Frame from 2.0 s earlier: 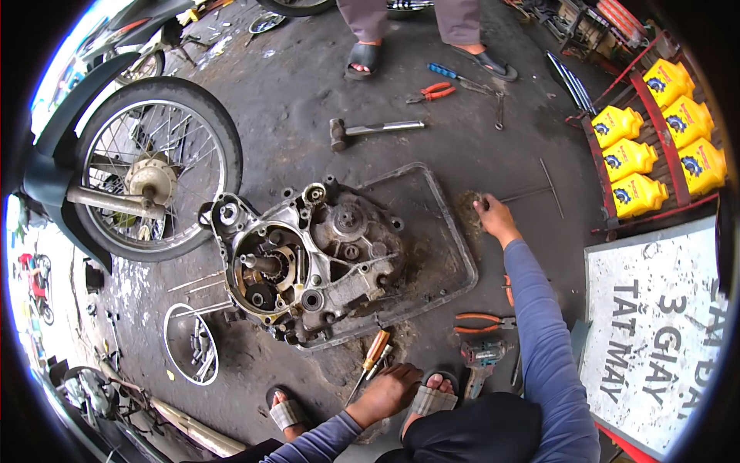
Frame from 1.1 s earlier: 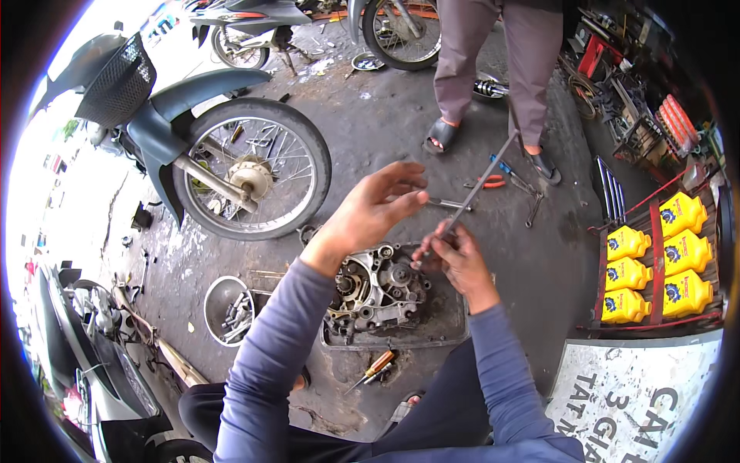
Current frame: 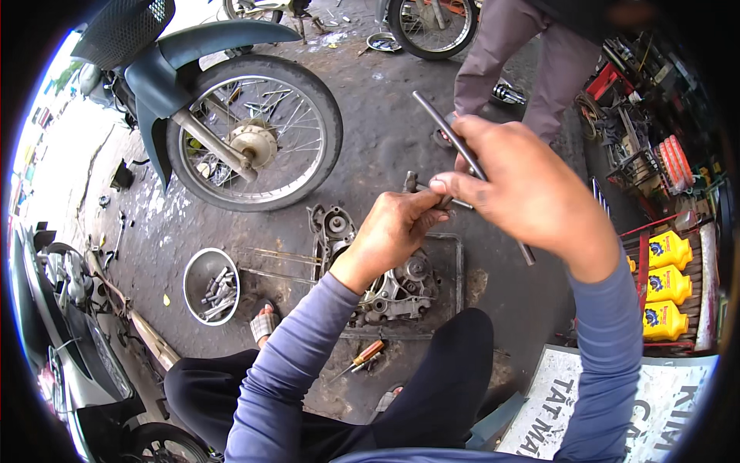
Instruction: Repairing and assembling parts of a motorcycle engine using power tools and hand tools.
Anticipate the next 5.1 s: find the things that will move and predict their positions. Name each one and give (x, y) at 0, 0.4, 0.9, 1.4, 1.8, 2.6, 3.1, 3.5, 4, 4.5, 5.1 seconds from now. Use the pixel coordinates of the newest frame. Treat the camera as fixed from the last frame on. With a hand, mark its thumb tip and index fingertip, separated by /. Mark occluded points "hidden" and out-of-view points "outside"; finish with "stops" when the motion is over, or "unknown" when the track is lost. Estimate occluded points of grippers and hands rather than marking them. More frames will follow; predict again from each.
T-handle socket wrench: (465, 185) (419, 209) (458, 179) (443, 177) (451, 174) (446, 197) (466, 206) (430, 212) (448, 210) (435, 198) (430, 197)
left hand: (440, 218)/(442, 205) (267, 250)/(235, 246) (264, 257)/(251, 253) (256, 261)/(244, 258) (258, 265)/(248, 259) (271, 257)/(259, 245) (270, 263)/(259, 248) (266, 251)/(262, 242) (262, 253)/(254, 244) (361, 236)/(369, 213) (412, 219)/(418, 209)
right hand: (457, 166)/(460, 131) (433, 170)/(441, 160) (531, 142)/(480, 171) (470, 150)/(441, 154) (477, 159)/(461, 133) (457, 134)/(469, 122) (474, 138)/(479, 137) (406, 150)/(437, 172) (528, 134)/(471, 151) (461, 170)/(441, 151) (430, 191)/(433, 180)

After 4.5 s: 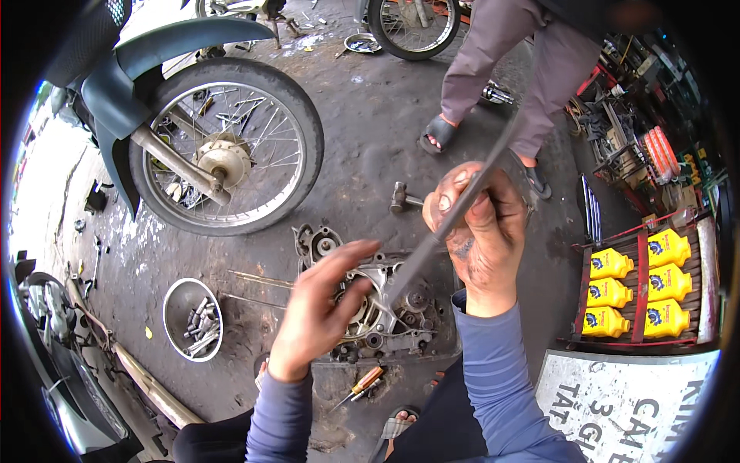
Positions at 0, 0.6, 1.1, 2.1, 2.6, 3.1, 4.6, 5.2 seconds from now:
T-handle socket wrench: (445, 229) (439, 228) (426, 189) (425, 182) (439, 209) (412, 206) (510, 317) (524, 322)
left hand: (355, 276)/(363, 248) (414, 250)/(420, 238) (424, 241)/(423, 232) (431, 251)/(424, 228) (422, 256)/(422, 227) (390, 268)/(395, 258) (329, 407)/(333, 402) (387, 268)/(392, 267)
right hand: (492, 205)/(462, 178) (443, 225)/(445, 211) (427, 213)/(426, 185) (436, 215)/(429, 191) (435, 222)/(432, 197) (430, 227)/(426, 201) (536, 301)/(533, 300) (494, 311)/(496, 305)

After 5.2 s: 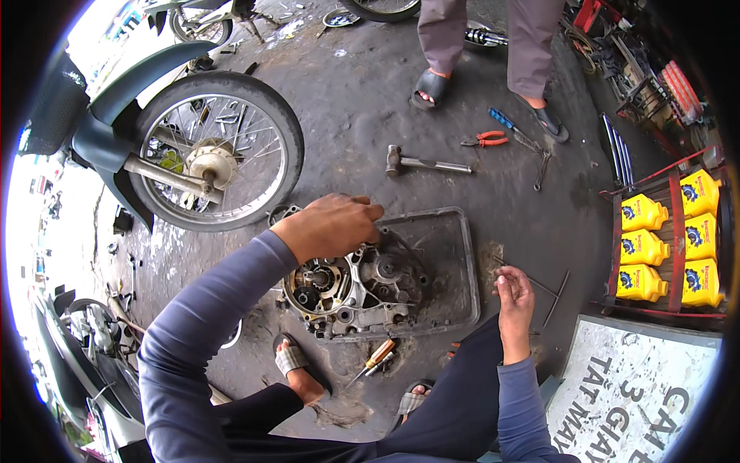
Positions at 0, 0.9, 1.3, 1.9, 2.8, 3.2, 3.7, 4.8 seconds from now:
left hand: (361, 241)/(367, 239) (361, 246)/(361, 238) (367, 245)/(363, 238) (361, 250)/(366, 238) (365, 242)/(361, 232) (309, 360)/(306, 357) (338, 372)/(333, 371) (384, 363)/(390, 355)
right hand: (500, 277)/(502, 269) (493, 277)/(496, 266) (492, 275)/(497, 263) (416, 181)/(407, 195) (415, 173)/(400, 190) (533, 261)/(535, 255) (527, 338)/(529, 337) (458, 412)/(467, 398)

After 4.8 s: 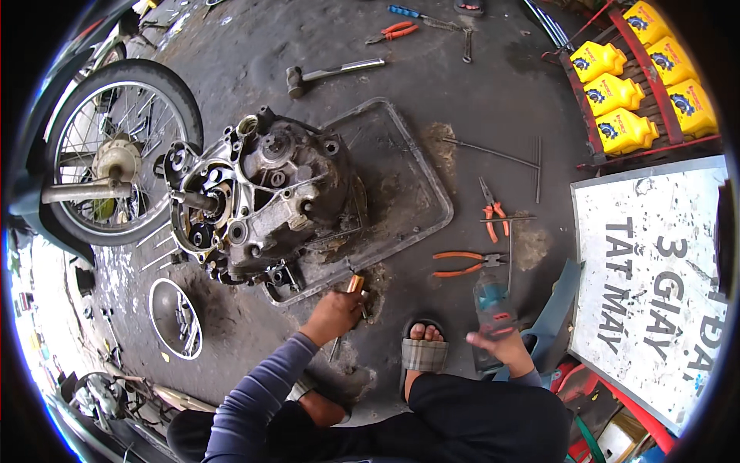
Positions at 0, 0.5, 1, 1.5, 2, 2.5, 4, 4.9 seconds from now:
teal cordless impact wrench: (495, 310) (502, 320) (498, 325) (526, 323) (531, 324) (526, 316) (332, 202) (177, 220)
silver socket adapter with bit: (364, 311) (360, 322) (423, 302) (466, 285) (488, 297) (475, 297) (236, 251) hidden
left hand: (362, 310)/(366, 299) (353, 340)/(376, 312) (418, 317)/(425, 309) (443, 288)/(455, 275) (386, 314)/(391, 303) (406, 306)/(403, 280) (238, 276)/(222, 243) (215, 259)/(205, 230)
right hand: (474, 341)/(478, 320) (481, 335)/(478, 320) (473, 343)/(473, 327) (494, 342)/(502, 315) (502, 343)/(491, 321) (499, 339)/(487, 316) (382, 246)/(359, 174) (201, 270)/(210, 228)

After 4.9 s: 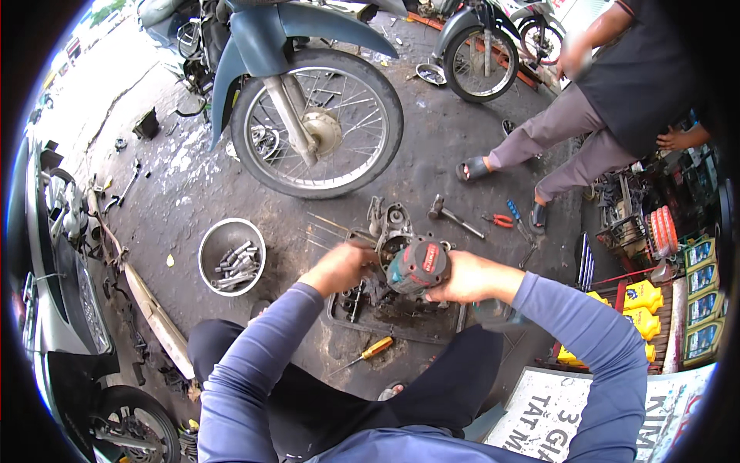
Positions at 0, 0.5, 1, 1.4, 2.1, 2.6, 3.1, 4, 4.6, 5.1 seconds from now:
teal cordless impact wrench: (421, 267) (428, 275) (421, 273) (420, 244) (402, 252) (403, 238) (433, 229) (451, 295) (462, 283) (477, 294)
left hand: (360, 275)/(368, 256) (333, 248)/(346, 230) (377, 274)/(390, 261) (386, 278)/(391, 267) (326, 235)/(343, 223) (334, 239)/(350, 226) (393, 266)/(399, 257) (304, 243)/(333, 221) (416, 304)/(432, 290) (441, 308)/(450, 296)
right hand: (430, 299)/(427, 282) (445, 299)/(444, 290) (445, 295)/(446, 287) (444, 274)/(444, 263) (435, 264)/(434, 254) (434, 260)/(431, 257) (460, 267)/(468, 258) (481, 307)/(481, 301) (498, 301)/(497, 297) (505, 312)/(502, 310)

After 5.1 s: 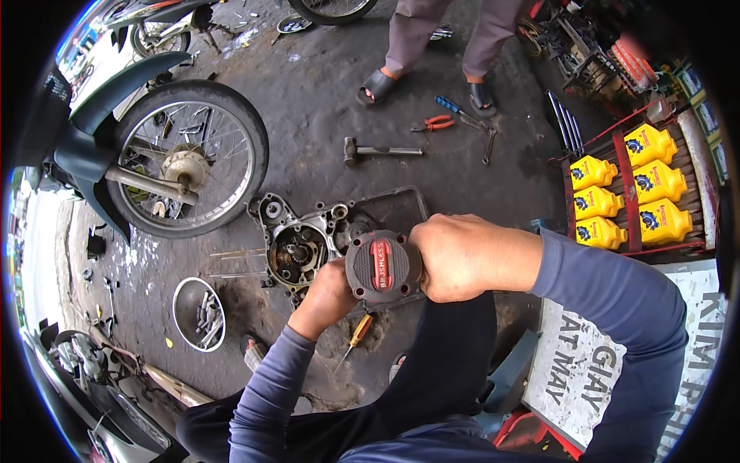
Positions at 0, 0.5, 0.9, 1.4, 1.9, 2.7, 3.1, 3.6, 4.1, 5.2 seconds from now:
teal cordless impact wrench: (383, 267) (382, 269) (387, 219) (409, 189) (404, 222) (413, 201) (425, 237) (430, 221) (421, 206) (384, 151)
left hand: (370, 287)/(374, 270) (366, 291)/(372, 268) (361, 263)/(369, 243) (378, 233)/(379, 223) (323, 236)/(325, 212) (320, 229)/(319, 209) (316, 235)/(320, 212) (317, 236)/(321, 213) (347, 222)/(351, 197) (361, 200)/(358, 198)
right hand: (437, 275)/(437, 270) (442, 276)/(444, 269) (452, 244)/(451, 234) (444, 225)/(446, 216) (448, 239)/(448, 232) (444, 232)/(440, 225) (454, 238)/(456, 227) (457, 240)/(458, 230) (450, 220)/(454, 215) (411, 190)/(403, 172)

